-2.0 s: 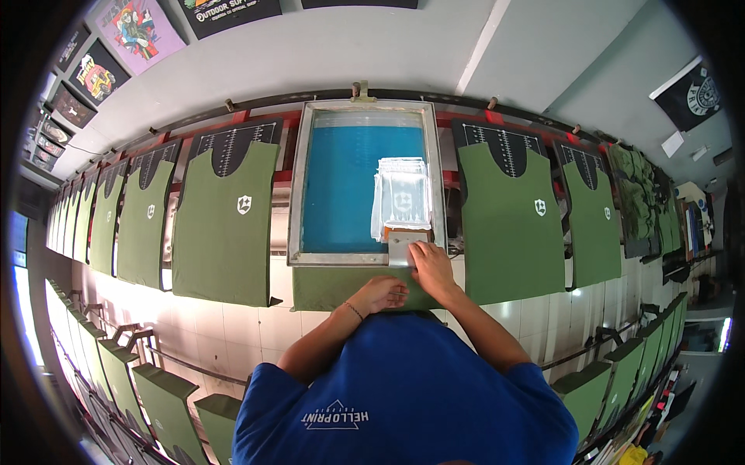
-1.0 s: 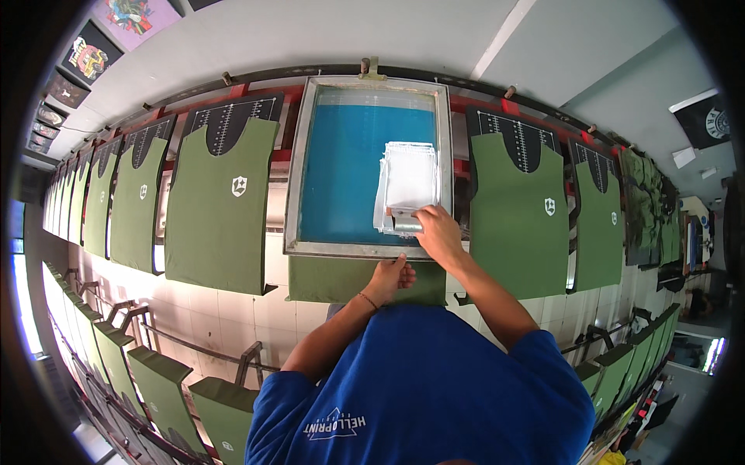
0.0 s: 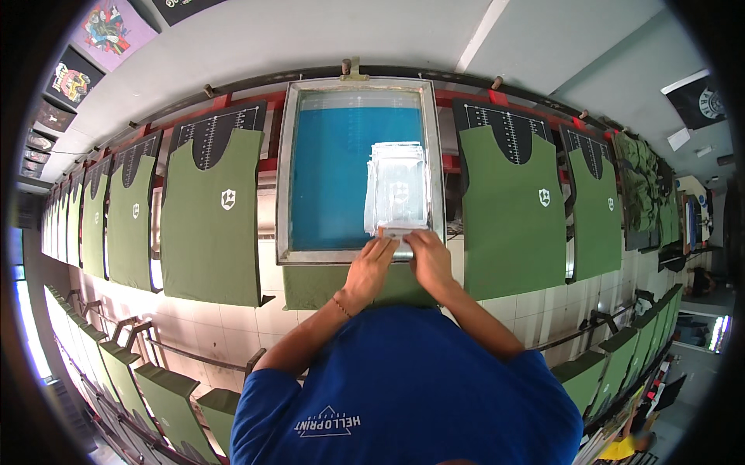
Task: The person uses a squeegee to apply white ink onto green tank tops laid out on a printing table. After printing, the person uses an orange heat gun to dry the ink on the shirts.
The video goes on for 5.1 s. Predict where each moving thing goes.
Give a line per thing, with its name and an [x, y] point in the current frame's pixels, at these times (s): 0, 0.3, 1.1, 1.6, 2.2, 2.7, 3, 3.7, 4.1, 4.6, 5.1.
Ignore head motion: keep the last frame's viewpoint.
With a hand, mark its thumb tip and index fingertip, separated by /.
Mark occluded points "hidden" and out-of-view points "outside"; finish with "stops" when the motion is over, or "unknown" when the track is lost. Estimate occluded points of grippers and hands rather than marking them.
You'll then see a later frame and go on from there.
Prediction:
aluminum printing screen with blue mesh: [361, 170] [361, 170] [361, 170] [351, 170] [360, 164] [478, 181] [521, 182] [515, 173] [514, 174] [508, 173] [498, 171]
metal-handled squeegee: [399, 242] [398, 191] [402, 240] [502, 240] stops
left hand: [387, 257]/[396, 239] [387, 204]/[393, 188] [387, 268]/[390, 251] [277, 225]/[265, 222] [272, 220]/[273, 228] [395, 236]/[392, 242] [458, 229]/[450, 233] [461, 219]/[450, 223] [452, 219]/[449, 228] [450, 214]/[442, 219] [407, 289]/[407, 279]
right hand: [418, 253]/[409, 235] [414, 198]/[406, 186] [410, 263]/[406, 241] [437, 227]/[438, 219] [444, 222]/[438, 222] [545, 242]/[539, 245] [571, 237]/[565, 237] [572, 223]/[566, 226] [571, 223]/[562, 219] [563, 222]/[555, 221] [567, 213]/[555, 213]

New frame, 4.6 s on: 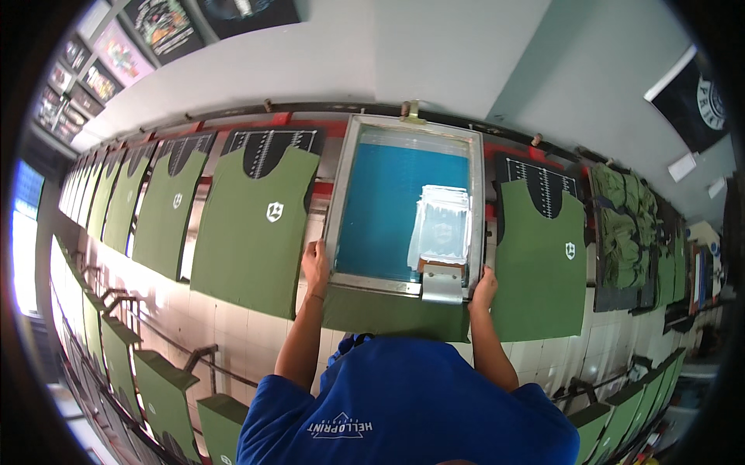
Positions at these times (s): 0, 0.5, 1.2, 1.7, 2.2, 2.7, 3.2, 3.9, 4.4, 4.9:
metal-handled squeegee: [442, 282] [442, 282] [442, 282] [442, 282] [440, 276] [450, 199] [436, 265] [438, 210] [428, 278] [437, 227]
left hand: [319, 240]/[321, 245] [241, 290]/[250, 284] [318, 354]/[326, 351] [414, 315]/[417, 321] [420, 298]/[425, 305] [422, 294]/[428, 302] [422, 296]/[425, 305] [437, 219]/[442, 207] [421, 283]/[431, 271] [432, 235]/[438, 224]
right hand: [487, 267]/[479, 265] [493, 256]/[482, 256] [500, 256]/[483, 255] [484, 264]/[476, 264] [449, 296]/[447, 276] [462, 209]/[460, 202] [450, 274]/[448, 260] [458, 220]/[453, 213] [447, 286]/[442, 269] [455, 238]/[449, 224]

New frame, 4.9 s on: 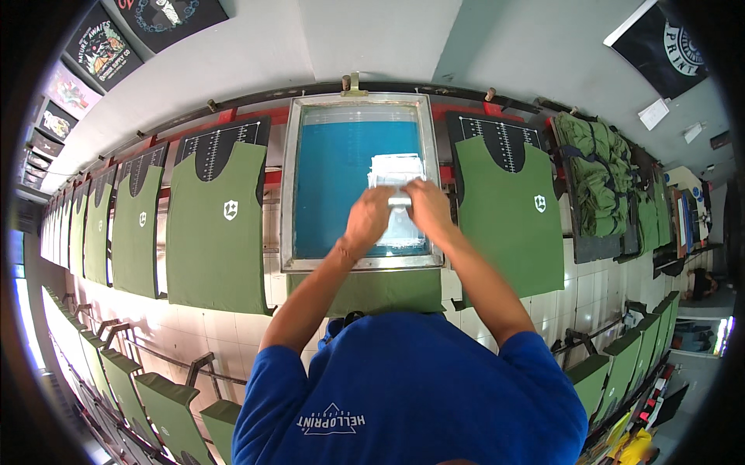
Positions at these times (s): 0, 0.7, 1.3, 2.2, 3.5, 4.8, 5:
aluminum printing screen with blue mesh: [362, 179] [362, 179] [369, 183] [513, 183] [510, 184] [511, 182] [531, 185]
metal-handled squeegee: [399, 196] [562, 241] stops
left hand: [388, 206]/[392, 195] [304, 235]/[292, 225] [287, 233]/[289, 243] [461, 228]/[454, 230] [445, 227]/[444, 231] [535, 272]/[531, 276] [535, 266]/[534, 269]
right hand: [413, 206]/[405, 193] [439, 250]/[441, 234] [460, 232]/[453, 238] [568, 229]/[561, 231] [569, 230]/[558, 226] [560, 229]/[555, 226] [558, 249]/[562, 232]

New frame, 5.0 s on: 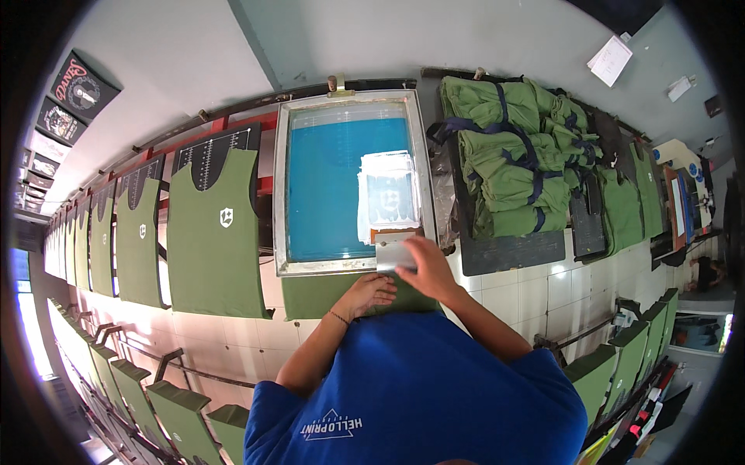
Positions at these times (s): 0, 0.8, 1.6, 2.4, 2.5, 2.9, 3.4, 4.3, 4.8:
aluminum printing screen with blue mesh: [353, 180] [353, 179] [351, 181] [351, 181] [351, 181] [351, 181] [351, 181] [373, 167] [369, 171]
metal-handled squeegee: [396, 250] [386, 166] [388, 222] [388, 219] [387, 190] [390, 219] [399, 245] [405, 244] [405, 244]
left hand: [387, 278]/[392, 281] [393, 265]/[401, 275] [382, 238]/[387, 219] [380, 234]/[385, 218] [381, 204]/[384, 190] [386, 235]/[389, 217] [356, 297]/[358, 285] [315, 363]/[321, 367] [314, 349]/[317, 351]
right hand: [408, 258]/[412, 236] [400, 171]/[397, 163] [404, 229]/[395, 216] [404, 229]/[395, 214] [401, 199]/[393, 189] [408, 225]/[398, 213] [415, 270]/[409, 249] [456, 242]/[461, 237] [452, 243]/[462, 236]

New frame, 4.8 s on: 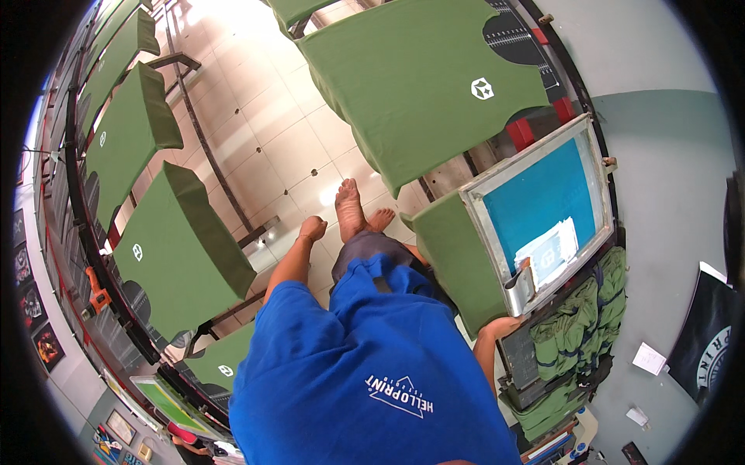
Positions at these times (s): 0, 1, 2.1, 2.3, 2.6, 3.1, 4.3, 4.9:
left hand: [325, 222]/[322, 225] [360, 179]/[355, 187] [388, 186]/[381, 183] [421, 179]/[417, 179] [441, 170]/[436, 171] [430, 181]/[427, 173] [475, 153]/[465, 156] [487, 169]/[485, 157]
right hand: [523, 317]/[522, 315] [524, 320]/[520, 317] [522, 319]/[516, 318] [523, 319]/[518, 318] [522, 318]/[516, 318] [520, 319]/[513, 315] [523, 319]/[515, 312] [522, 307]/[511, 301]

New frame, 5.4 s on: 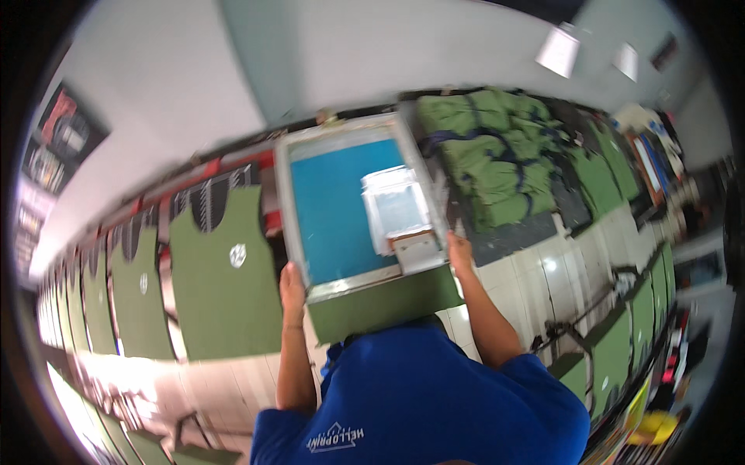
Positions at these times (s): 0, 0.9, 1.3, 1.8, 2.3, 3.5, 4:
aluminum printing screen with blue mesh: [356, 202] [464, 184] [593, 233] [628, 274] [645, 279] [646, 181] [637, 162]
left hand: [291, 266]/[295, 263] [322, 238]/[322, 227] [523, 213]/[511, 215] [604, 234]/[599, 236] [633, 236]/[628, 235] [633, 190]/[629, 190] [628, 183]/[623, 185]
right hand: [449, 231]/[446, 244] [538, 261]/[523, 263] [602, 315]/[589, 315] [614, 345]/[605, 343] [632, 333]/[621, 332] [664, 209]/[659, 217] [656, 178]/[652, 185]

